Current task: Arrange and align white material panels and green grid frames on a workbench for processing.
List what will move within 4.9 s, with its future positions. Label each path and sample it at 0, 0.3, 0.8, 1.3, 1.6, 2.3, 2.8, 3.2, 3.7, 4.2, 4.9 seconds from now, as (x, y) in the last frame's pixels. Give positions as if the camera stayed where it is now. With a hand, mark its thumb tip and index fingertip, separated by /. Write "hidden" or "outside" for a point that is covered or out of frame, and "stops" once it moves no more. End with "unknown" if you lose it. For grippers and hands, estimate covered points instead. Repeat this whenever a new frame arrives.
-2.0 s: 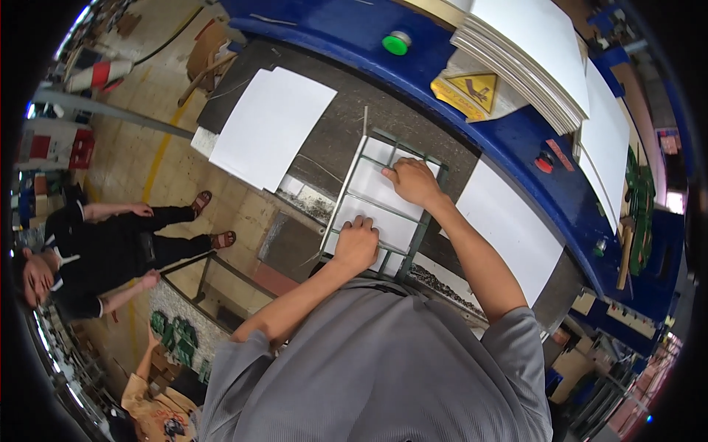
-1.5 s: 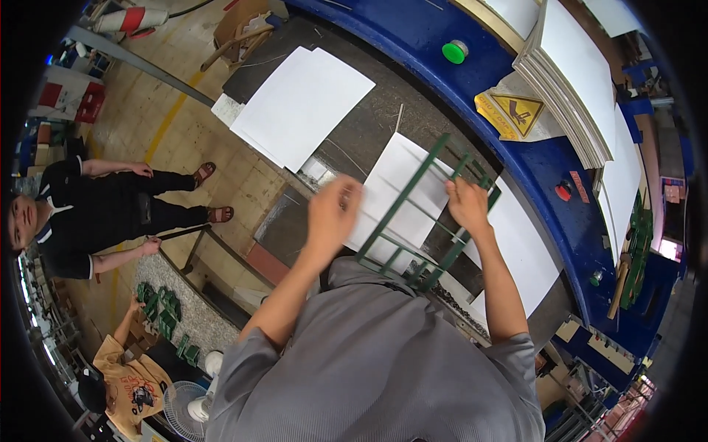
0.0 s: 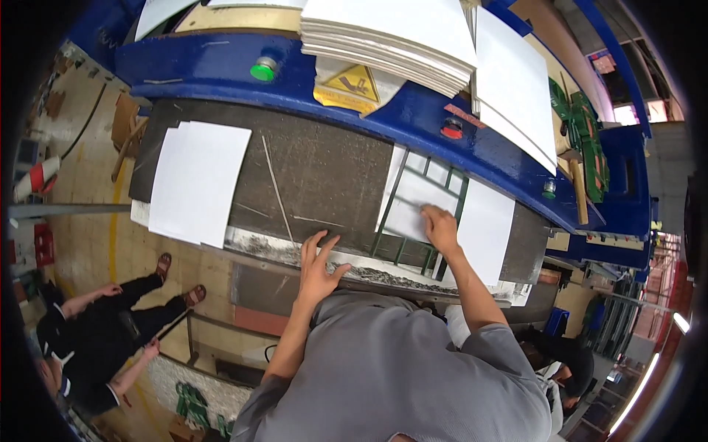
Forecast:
green grid cutting frame: (420, 212) (438, 196) (448, 203) (434, 198) (435, 195) (438, 198) (438, 196) (446, 190) stops
dark sliding press table: (337, 199) (337, 199) (337, 199) (337, 199) (337, 199) (337, 199) (337, 199) (352, 214) (363, 189) (369, 184) (390, 202)
left hand: (344, 264)/(335, 238) (368, 247)/(359, 222) (373, 237)/(364, 224) (375, 235)/(367, 224) (371, 234)/(363, 227) (370, 236)/(361, 230) (367, 237)/(360, 230) (369, 240)/(364, 231) (385, 225)/(378, 230) (392, 224)/(384, 228) (386, 244)/(377, 247)
right hand: (424, 214)/(422, 210) (422, 180)/(422, 178) (431, 188)/(431, 179) (442, 204)/(451, 176) (440, 203)/(450, 178) (440, 205)/(450, 183) (439, 204)/(447, 188) (490, 211)/(485, 209) (546, 197)/(533, 204) (447, 253)/(454, 246) (438, 266)/(445, 262)

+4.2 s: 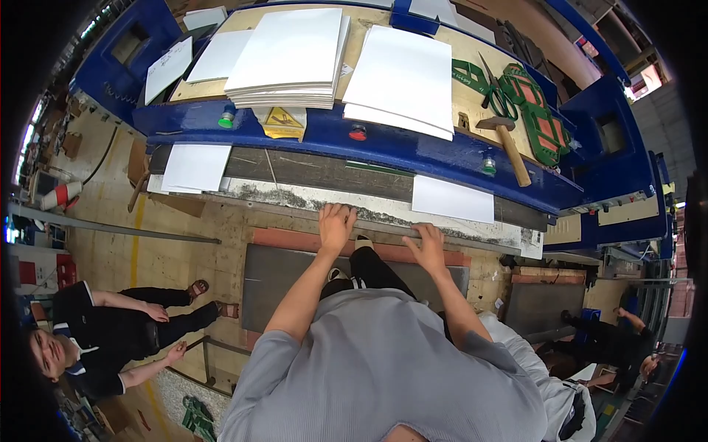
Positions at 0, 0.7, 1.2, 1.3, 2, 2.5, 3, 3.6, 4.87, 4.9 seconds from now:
green grid cutting frame: (378, 169) (378, 169) (378, 178) (377, 178) (371, 186) (369, 189) (369, 193) (365, 194) (438, 227) (443, 228)
large white sheet stack: (452, 199) (452, 199) (452, 199) (452, 199) (438, 222) stops
dark sliding press table: (343, 186) (359, 198) (348, 209) stops
left hand: (354, 210)/(348, 215) (352, 229)/(346, 233) (389, 226)/(376, 200) (387, 225)/(375, 200) (367, 236)/(364, 216) (360, 235)/(361, 211) (357, 232)/(360, 215) (353, 230)/(343, 216) (346, 222)/(326, 208) (346, 221)/(326, 208)
right hand: (410, 234)/(417, 227) (407, 249)/(414, 245) (397, 226)/(407, 243) (398, 226)/(406, 240) (387, 240)/(395, 254) (371, 191)/(377, 170) (370, 198)/(372, 181) (354, 180)/(367, 151) (427, 194)/(441, 195) (433, 195)/(446, 195)

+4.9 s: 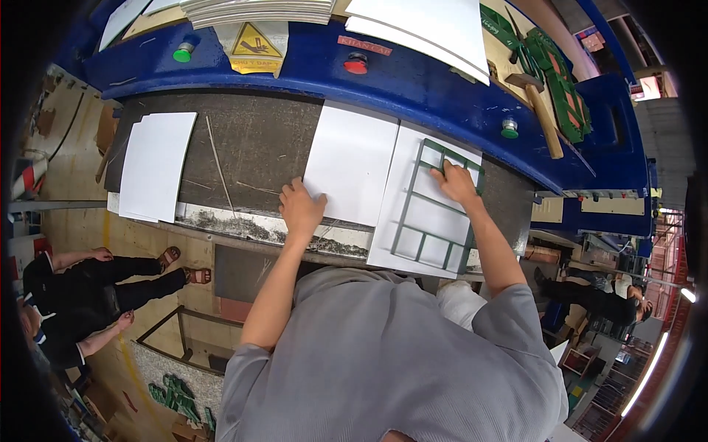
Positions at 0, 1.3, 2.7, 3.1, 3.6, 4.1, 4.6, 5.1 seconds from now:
green-handled scissors: (521, 49) (521, 49) (465, 302) (430, 294) (401, 294) (383, 288) (400, 281) (396, 274)
left hand: (322, 198)/(297, 182) (317, 184)/(292, 179) (346, 219)/(344, 220) (346, 218)/(347, 215) (344, 213)/(348, 213) (347, 210)/(350, 211) (348, 212)/(348, 211) (342, 212)/(344, 212)
right hand: (427, 169)/(441, 169) (425, 169)/(435, 168) (447, 292)/(451, 294) (412, 288)/(412, 289) (386, 284)/(384, 285) (375, 271)/(376, 274) (373, 269)/(387, 273) (373, 270)/(384, 273)

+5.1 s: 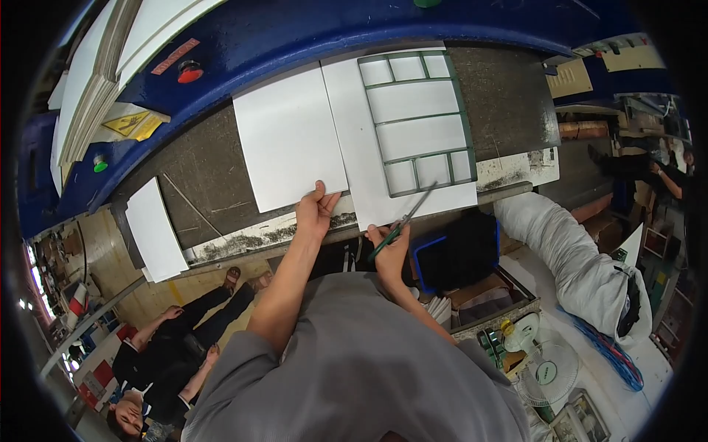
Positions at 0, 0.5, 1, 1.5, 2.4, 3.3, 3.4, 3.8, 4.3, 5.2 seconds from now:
white cut panel stack: (290, 139) (294, 136) (292, 136) (292, 135) (287, 141) (255, 177) (254, 177) (244, 189) (151, 233) (149, 229)
green-handled scissors: (400, 224) (369, 234) (352, 212) (350, 209) (350, 196) (490, 124) (498, 120) stops
left hand: (318, 183)/(323, 180) (311, 181)/(317, 177) (310, 182)/(316, 177) (312, 182)/(318, 179) (315, 188)/(318, 182) (256, 233)/(245, 222) (253, 234)/(241, 223) (241, 211)/(227, 205) (179, 255)/(193, 268) (337, 159)/(345, 162)
right hand: (377, 228)/(392, 226) (365, 231)/(360, 250) (346, 215)/(357, 231) (342, 214)/(355, 230) (342, 195)/(356, 212) (458, 108)/(464, 87) (393, 120)/(399, 80) (297, 149)/(295, 137) (375, 129)/(379, 114) (424, 90)/(426, 96)

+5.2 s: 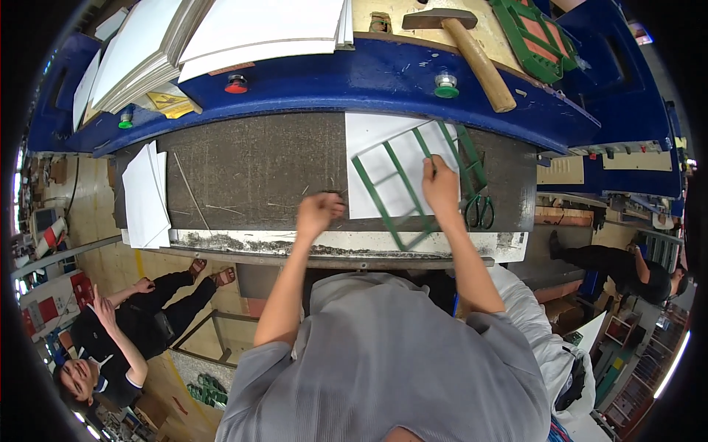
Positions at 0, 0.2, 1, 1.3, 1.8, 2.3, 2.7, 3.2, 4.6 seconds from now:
green grid cutting frame: (418, 182) (412, 168) (404, 167) (404, 167) (404, 167) (405, 165) (410, 167) stops
green-handled scissors: (479, 204) (479, 204) (515, 196) (545, 33) (476, 12) stops
left hand: (333, 195)/(339, 200) (323, 208)/(319, 198) (378, 214)/(367, 204) (381, 210)/(371, 206) (373, 213)/(363, 208) (365, 213)/(357, 208) (356, 211)/(353, 205) (356, 209)/(352, 206) (356, 215)/(351, 211)
right hand: (426, 162)/(427, 167) (413, 162)/(412, 158) (509, 208)/(517, 191) (550, 71)/(548, 49) (532, 147)/(524, 150) (462, 186)/(466, 174) stops

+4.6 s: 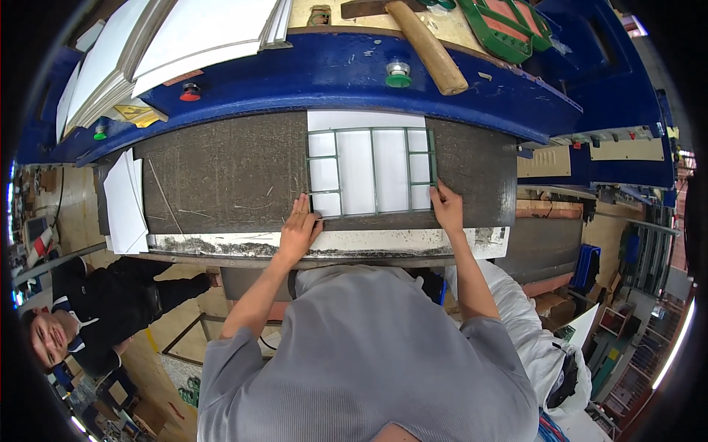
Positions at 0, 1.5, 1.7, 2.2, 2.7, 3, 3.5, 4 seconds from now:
green grid cutting frame: (372, 171) (367, 212) (367, 212) (367, 212) (367, 212) (367, 212) (367, 212) (362, 187)
dark sliding press table: (288, 186) (284, 192) (287, 195) (293, 197) (297, 198) (299, 202) (298, 224) (289, 198)
left hand: (320, 221)/(315, 217) (310, 236)/(307, 241) (311, 231)/(308, 235) (306, 224)/(302, 229) (307, 221)/(303, 222) (308, 222)/(304, 225) (315, 258)/(310, 263) (322, 226)/(310, 238)
right hand: (432, 189)/(435, 177) (406, 159)/(406, 159) (422, 160)/(426, 163) (401, 201)/(398, 199) (380, 237)/(389, 224) (383, 236)/(390, 224) (383, 270)/(388, 262) (331, 190)/(348, 201)

